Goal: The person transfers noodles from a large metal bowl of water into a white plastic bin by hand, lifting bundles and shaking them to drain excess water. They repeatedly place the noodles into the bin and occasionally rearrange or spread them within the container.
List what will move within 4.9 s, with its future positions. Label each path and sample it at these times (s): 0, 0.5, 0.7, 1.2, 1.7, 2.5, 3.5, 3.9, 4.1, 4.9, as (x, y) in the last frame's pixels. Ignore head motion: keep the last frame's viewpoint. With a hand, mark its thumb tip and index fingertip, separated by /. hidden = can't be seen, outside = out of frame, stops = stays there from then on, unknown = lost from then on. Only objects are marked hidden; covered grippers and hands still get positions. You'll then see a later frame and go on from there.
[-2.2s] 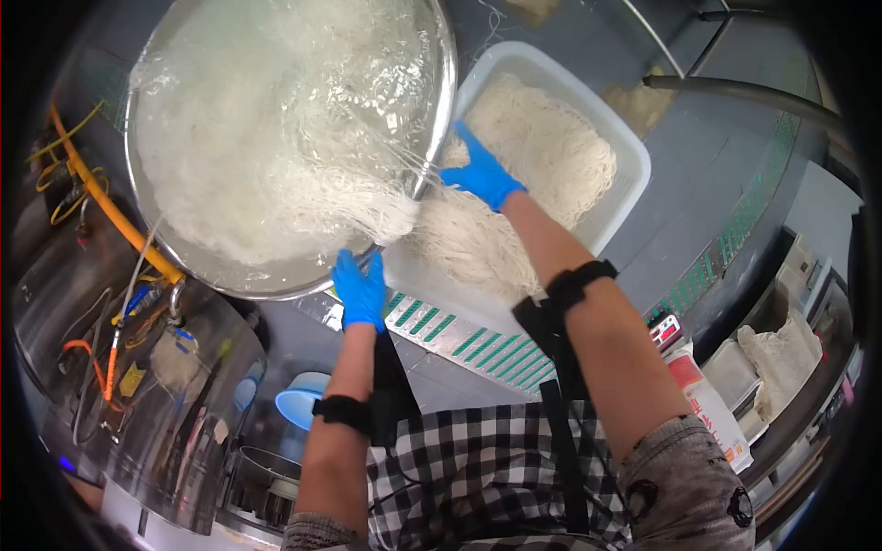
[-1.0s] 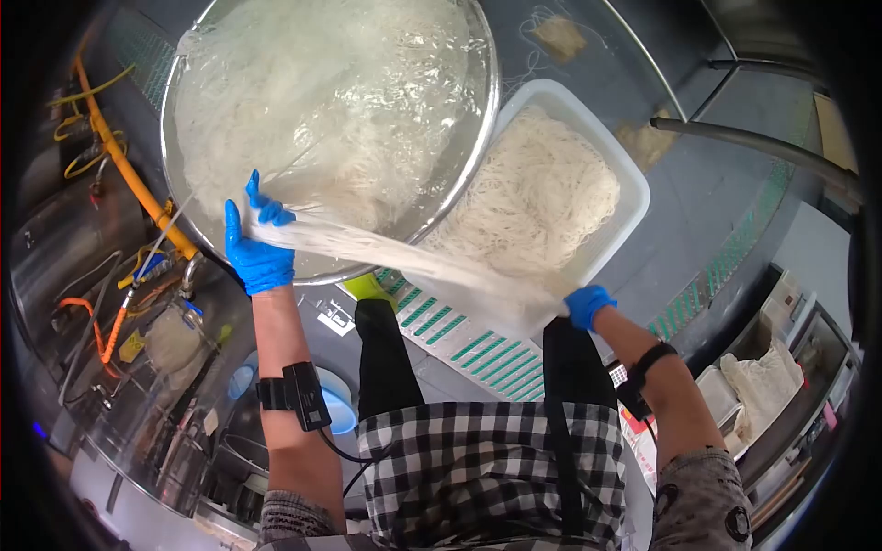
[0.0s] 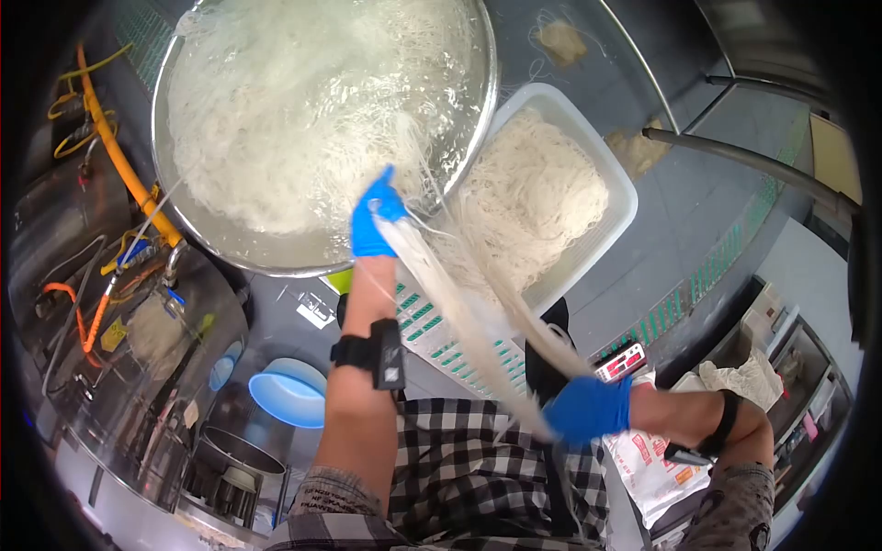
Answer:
bundle of white noodles: (469, 331) (504, 285) (465, 262) (523, 213) (428, 183) (462, 291) (473, 189) (435, 184) (422, 193) (390, 270)
left hand: (377, 185)/(391, 168) (529, 338)/(532, 310) (483, 314)/(485, 294) (500, 217)/(501, 198) (416, 207)/(397, 194) (376, 197)/(385, 183) (581, 310)/(579, 270) (415, 182)/(421, 185) (426, 192)/(428, 189) (148, 237)/(191, 179)
right hand: (564, 427)/(562, 422) (479, 253)/(467, 269) (505, 329)/(497, 326) (642, 277)/(636, 251) (464, 148)/(488, 116) (543, 398)/(534, 386) (612, 229)/(599, 210) (444, 196)/(446, 184) (425, 249)/(429, 247) (636, 347)/(636, 335)

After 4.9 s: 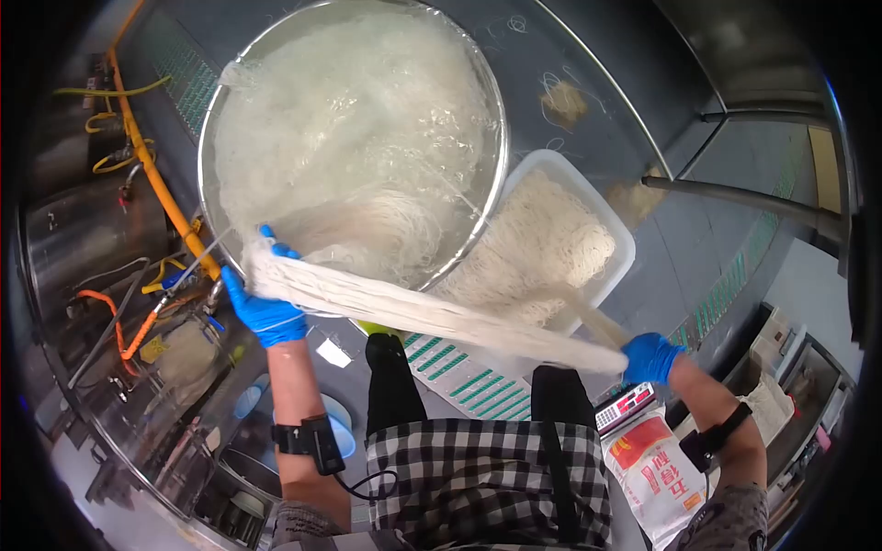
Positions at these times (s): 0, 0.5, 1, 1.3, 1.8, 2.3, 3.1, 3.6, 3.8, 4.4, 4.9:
bundle of white noodles: (420, 311) (411, 290) (486, 294) (446, 240) (453, 258) (469, 331) (451, 325) (445, 307) (444, 290) (428, 287) (434, 286)
left hand: (226, 271)/(264, 230) (165, 310)/(176, 261) (539, 383)/(543, 354) (473, 314)/(468, 298) (445, 243)/(446, 241) (403, 232)/(429, 226) (411, 297)/(444, 288) (510, 370)/(516, 369) (510, 372)/(514, 365) (441, 295)/(450, 290) (466, 323)/(471, 316)
right hand: (624, 374)/(625, 364) (655, 306)/(661, 295) (600, 248)/(602, 236) (524, 223)/(529, 196) (443, 292)/(444, 293) (537, 411)/(537, 406) (530, 365)/(530, 361) (410, 259)/(409, 269) (403, 256)/(408, 263) (521, 317)/(517, 306) (446, 313)/(439, 308)

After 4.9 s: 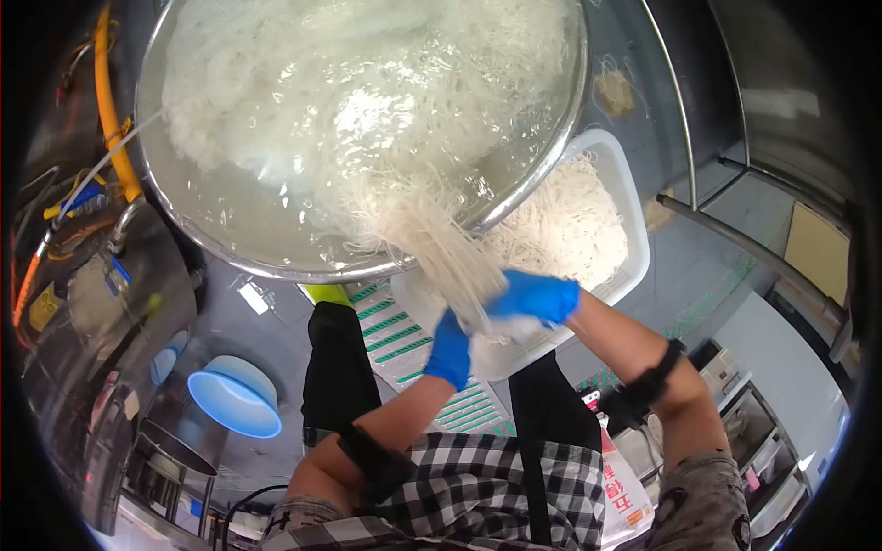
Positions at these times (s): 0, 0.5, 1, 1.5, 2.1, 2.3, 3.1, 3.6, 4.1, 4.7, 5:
bundle of white noodles: (452, 264) (488, 286) (505, 311) (509, 218) (476, 221) (449, 220) (480, 221) (506, 355) (512, 331) (530, 251) hidden
left hand: (473, 319)/(477, 310) (371, 240)/(407, 216) (540, 377)/(552, 366) (484, 316)/(481, 288) (454, 318)/(452, 300) (464, 318)/(464, 300) (467, 315)/(469, 298) (467, 279)/(486, 268) (529, 379)/(536, 372) (504, 326)/(494, 302) (479, 308)/(481, 292)
right hand: (482, 316)/(462, 302) (616, 319)/(618, 304) (463, 257)/(453, 271) (605, 264)/(603, 235) (423, 218)/(433, 203) (489, 249)/(486, 240) (465, 262)/(463, 252) (560, 387)/(559, 379) (530, 277)/(494, 280) (586, 244)/(583, 220) (515, 50)/(528, 11)

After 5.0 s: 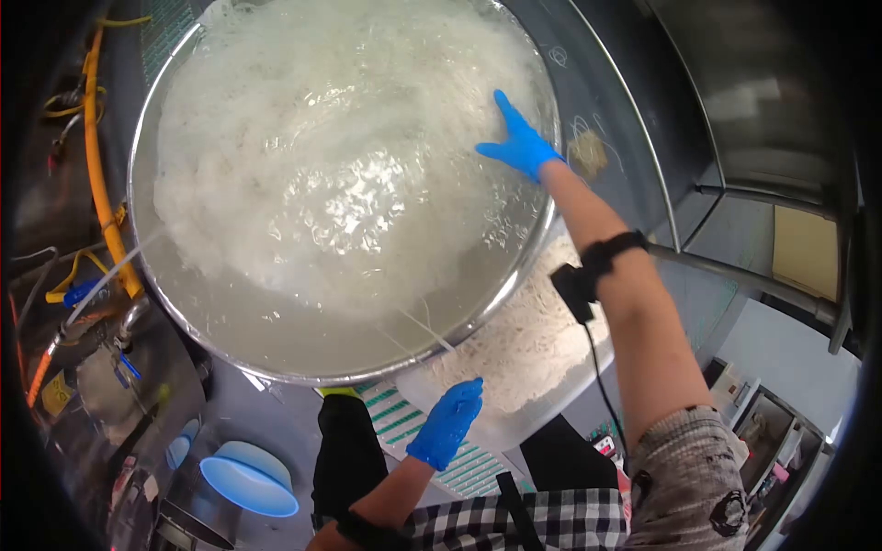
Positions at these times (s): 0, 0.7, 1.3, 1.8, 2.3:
bundle of white noodles: (462, 110) (451, 299) (834, 228) hidden hidden
left hand: (479, 404)/(479, 388) (450, 378)/(458, 356) (526, 425)/(503, 290) unknown
right hand: (488, 146)/(497, 101) (485, 424)/(471, 384) unknown

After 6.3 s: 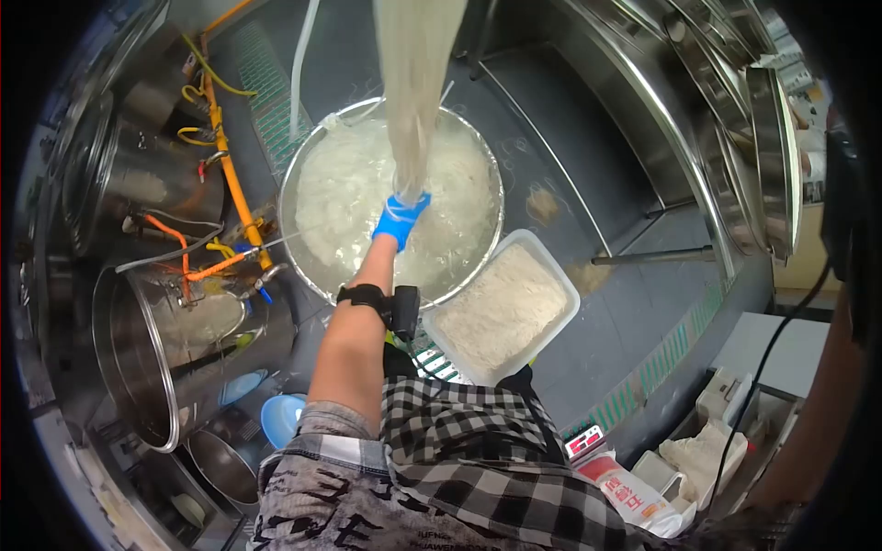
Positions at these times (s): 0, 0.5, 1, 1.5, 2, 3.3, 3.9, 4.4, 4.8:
bundle of white noodles: hidden (489, 107) (519, 197) (519, 299) (499, 322) (469, 314) (474, 294) (481, 299) (481, 298)

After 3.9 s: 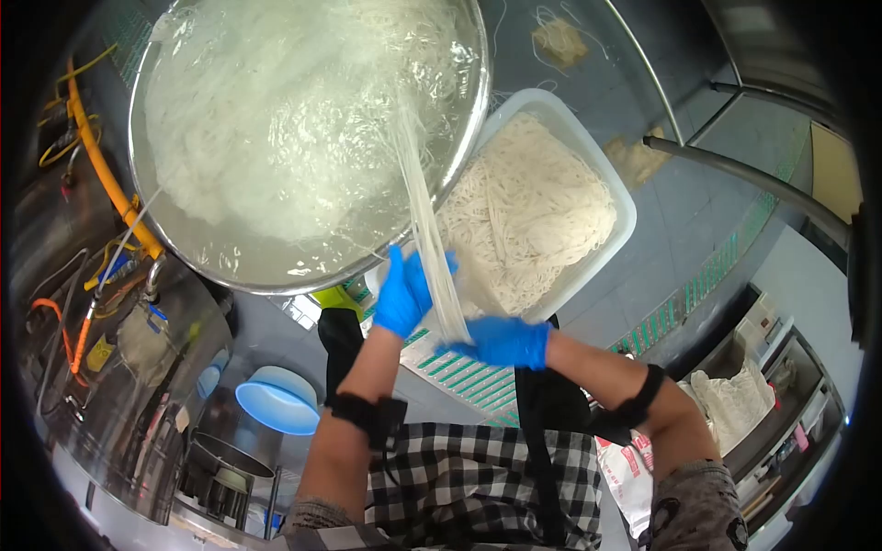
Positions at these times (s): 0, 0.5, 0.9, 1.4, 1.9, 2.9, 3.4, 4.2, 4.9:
bundle of white noodles: (436, 269) (462, 240) (461, 240) hidden hidden hidden hidden hidden hidden
bundle of white noodles: hidden (405, 46) (393, 43) (389, 241) (416, 230) (213, 525) (433, 283) (388, 246) (462, 297)
left hand: (410, 246)/(441, 242) (496, 334)/(489, 324) (423, 270)/(423, 258) (341, 152)/(390, 143) (494, 337)/(498, 320) unknown
right hand: (450, 350)/(449, 341) (470, 124)/(466, 81) (367, 72)/(376, 49) (445, 412)/(428, 373) (499, 248)/(484, 229) (524, 546)/(513, 531) (586, 290)/(585, 278) (381, 288)/(379, 283) (481, 271)/(452, 281)

